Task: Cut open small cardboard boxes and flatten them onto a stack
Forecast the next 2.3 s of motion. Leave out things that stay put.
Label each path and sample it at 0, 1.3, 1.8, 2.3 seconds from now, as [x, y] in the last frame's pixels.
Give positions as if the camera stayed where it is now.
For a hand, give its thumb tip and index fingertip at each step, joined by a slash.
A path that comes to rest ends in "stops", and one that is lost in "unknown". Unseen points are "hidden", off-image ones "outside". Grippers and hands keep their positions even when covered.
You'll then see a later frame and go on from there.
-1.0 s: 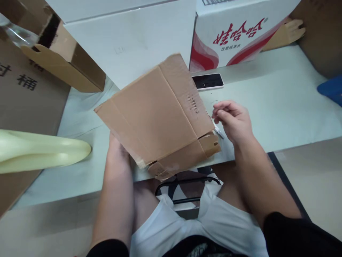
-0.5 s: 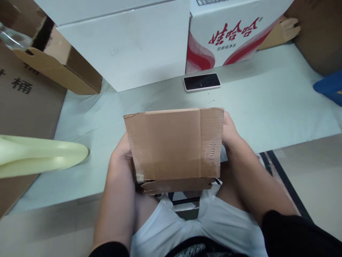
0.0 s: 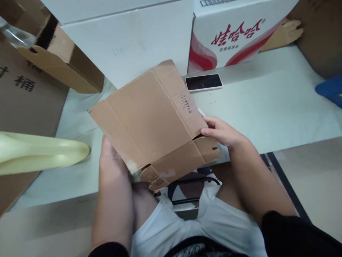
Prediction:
flattened brown cardboard box: [155, 127] [179, 134] stops
right hand: [199, 130]/[191, 127] [219, 248]/[211, 240] unknown

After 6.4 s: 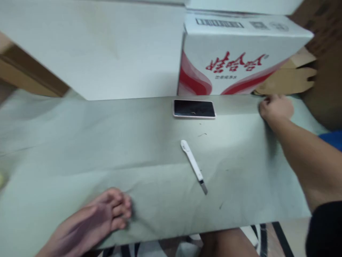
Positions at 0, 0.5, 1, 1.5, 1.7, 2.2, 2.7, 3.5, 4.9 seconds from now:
small taped cardboard box: [27, 74] [27, 74] [11, 59] outside [70, 187] [46, 218] [68, 194] [78, 188] [113, 178]
left hand: [99, 207]/[116, 207] outside/[11, 187] outside outside outside unknown
right hand: [261, 101]/[263, 104] [169, 122]/[173, 126] [6, 77]/outside outside/[15, 196] [75, 240]/outside unknown

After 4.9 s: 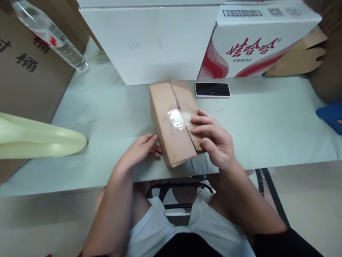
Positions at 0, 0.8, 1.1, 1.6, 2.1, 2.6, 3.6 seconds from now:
small taped cardboard box: [175, 123] [172, 126] [174, 126] [173, 127] [168, 127] stops
white utility knife: [207, 124] [207, 124] [220, 117] [245, 142] [208, 152] [214, 150] hidden
right hand: [197, 141]/[187, 135] [213, 120]/[215, 122] [219, 119]/[221, 120] [231, 139]/[238, 136] [193, 146]/[190, 142] [198, 147]/[197, 139] unknown

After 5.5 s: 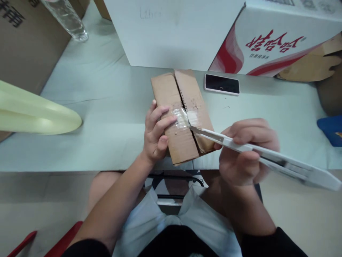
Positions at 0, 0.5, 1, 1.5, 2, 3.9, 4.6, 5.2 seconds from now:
small taped cardboard box: [183, 116] [175, 112] [171, 96] [185, 98] [184, 89] [187, 147] [193, 147] [174, 104]
white utility knife: hidden [245, 109] [211, 126] stops
left hand: [163, 139]/[176, 120] [144, 129]/[156, 113] [140, 116]/[138, 104] [157, 137]/[151, 118] [160, 120]/[141, 109] [139, 107]/[136, 116] [147, 121]/[144, 124] [104, 95]/[115, 93]

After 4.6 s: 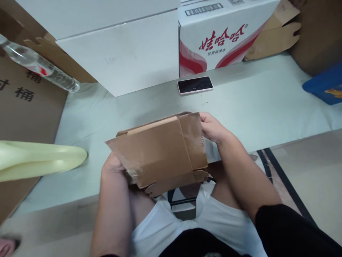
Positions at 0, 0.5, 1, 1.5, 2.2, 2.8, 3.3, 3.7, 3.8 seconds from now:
small taped cardboard box: [160, 152] [140, 123] [275, 83] outside [255, 39] stops
small cardboard box with black print: hidden hidden [63, 76] [63, 76] [63, 76] [71, 84] [102, 117] [133, 155] [133, 156]
left hand: [130, 140]/[133, 143] [94, 131]/[103, 126] [90, 141]/[99, 135] [105, 137]/[110, 133] [72, 145]/[82, 142] [62, 146]/[72, 143] [64, 149]/[69, 151] [49, 140]/[59, 126] [60, 133]/[74, 120]
right hand: [188, 123]/[187, 125] [187, 126]/[185, 123] [292, 121]/[302, 125] [320, 40]/[327, 26] [175, 99]/[173, 97] [54, 107]/[49, 106] [105, 137]/[103, 148] [158, 195]/[148, 207] [157, 196]/[154, 205]

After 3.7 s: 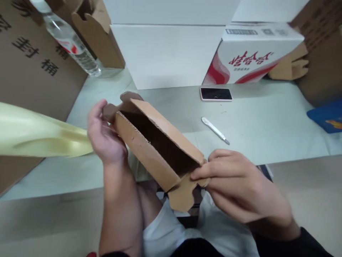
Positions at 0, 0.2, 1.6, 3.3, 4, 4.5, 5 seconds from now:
small cardboard box with black print: [158, 148] [159, 150] [161, 132] [182, 128] [181, 123] [187, 119] [188, 117]
white utility knife: [215, 130] [215, 130] [215, 130] [215, 130] [212, 126] [275, 105] [263, 140]
left hand: [96, 116]/[103, 104] [113, 111]/[122, 101] [143, 124]/[141, 112] [167, 149]/[168, 127] [188, 163]/[180, 136] [196, 157]/[187, 133] [202, 155]/[193, 132]
right hand: [211, 187]/[201, 198] [209, 188]/[203, 198] [194, 148]/[187, 138] [198, 142]/[191, 131] [211, 125]/[210, 118] [251, 115]/[247, 106] [227, 142]/[235, 131]

